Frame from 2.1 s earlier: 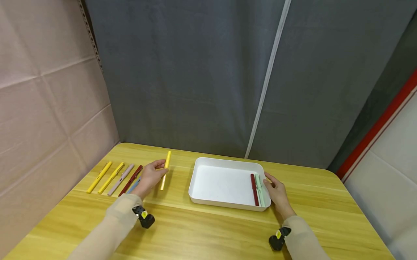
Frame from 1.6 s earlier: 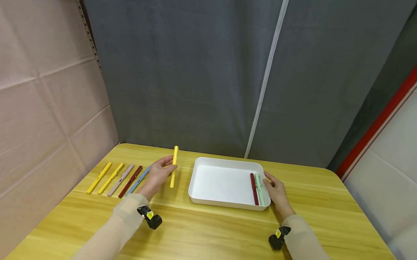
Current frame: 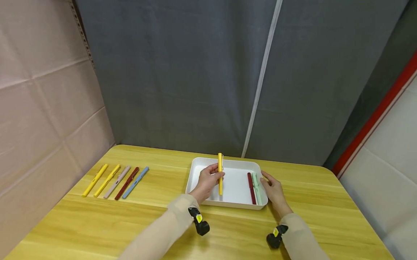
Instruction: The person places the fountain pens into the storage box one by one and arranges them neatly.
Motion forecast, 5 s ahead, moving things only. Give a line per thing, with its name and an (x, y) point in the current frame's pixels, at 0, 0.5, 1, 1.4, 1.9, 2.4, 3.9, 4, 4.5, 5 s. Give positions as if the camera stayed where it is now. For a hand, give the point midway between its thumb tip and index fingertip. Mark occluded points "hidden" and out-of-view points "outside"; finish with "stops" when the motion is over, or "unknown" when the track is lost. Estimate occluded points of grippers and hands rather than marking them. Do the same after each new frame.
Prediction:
yellow fountain pen: (221, 174) (227, 178) (233, 181) (239, 183) (241, 184) (243, 184) (246, 186) stops
left hand: (223, 170) (230, 174) (235, 178) (241, 180) (243, 182) (245, 183) (247, 186) stops

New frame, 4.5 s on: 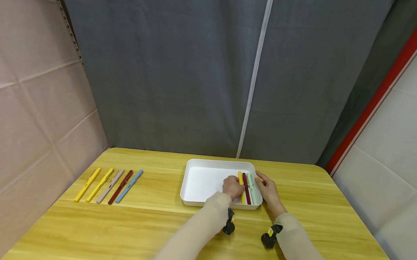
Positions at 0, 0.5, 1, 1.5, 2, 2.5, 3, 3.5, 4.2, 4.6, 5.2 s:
left hand: (242, 185) (243, 186) (242, 186) (242, 185) (242, 186) (240, 182) (236, 180) (231, 179) (216, 175) (207, 172) (197, 170)

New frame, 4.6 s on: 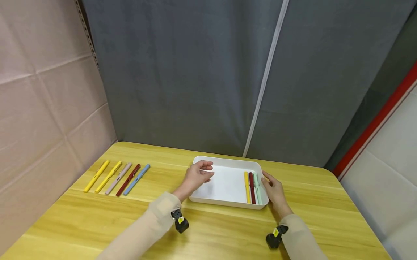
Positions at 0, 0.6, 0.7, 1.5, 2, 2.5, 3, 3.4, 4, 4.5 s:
left hand: (213, 170) (204, 167) (202, 167) (187, 169) (180, 171) (173, 170) (164, 170) (158, 169) (148, 168) (140, 169)

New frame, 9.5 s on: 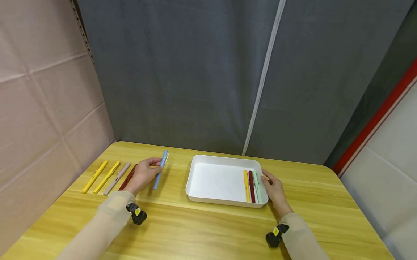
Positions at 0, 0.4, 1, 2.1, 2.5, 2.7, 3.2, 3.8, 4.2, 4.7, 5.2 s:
blue fountain pen: (160, 170) (166, 170) (171, 170) (185, 169) (189, 170) (193, 169) (199, 171) (208, 172) (215, 174) (224, 178) (230, 180)
left hand: (160, 164) (165, 164) (170, 164) (185, 164) (190, 165) (193, 165) (200, 166) (209, 167) (216, 170) (225, 174) (231, 178)

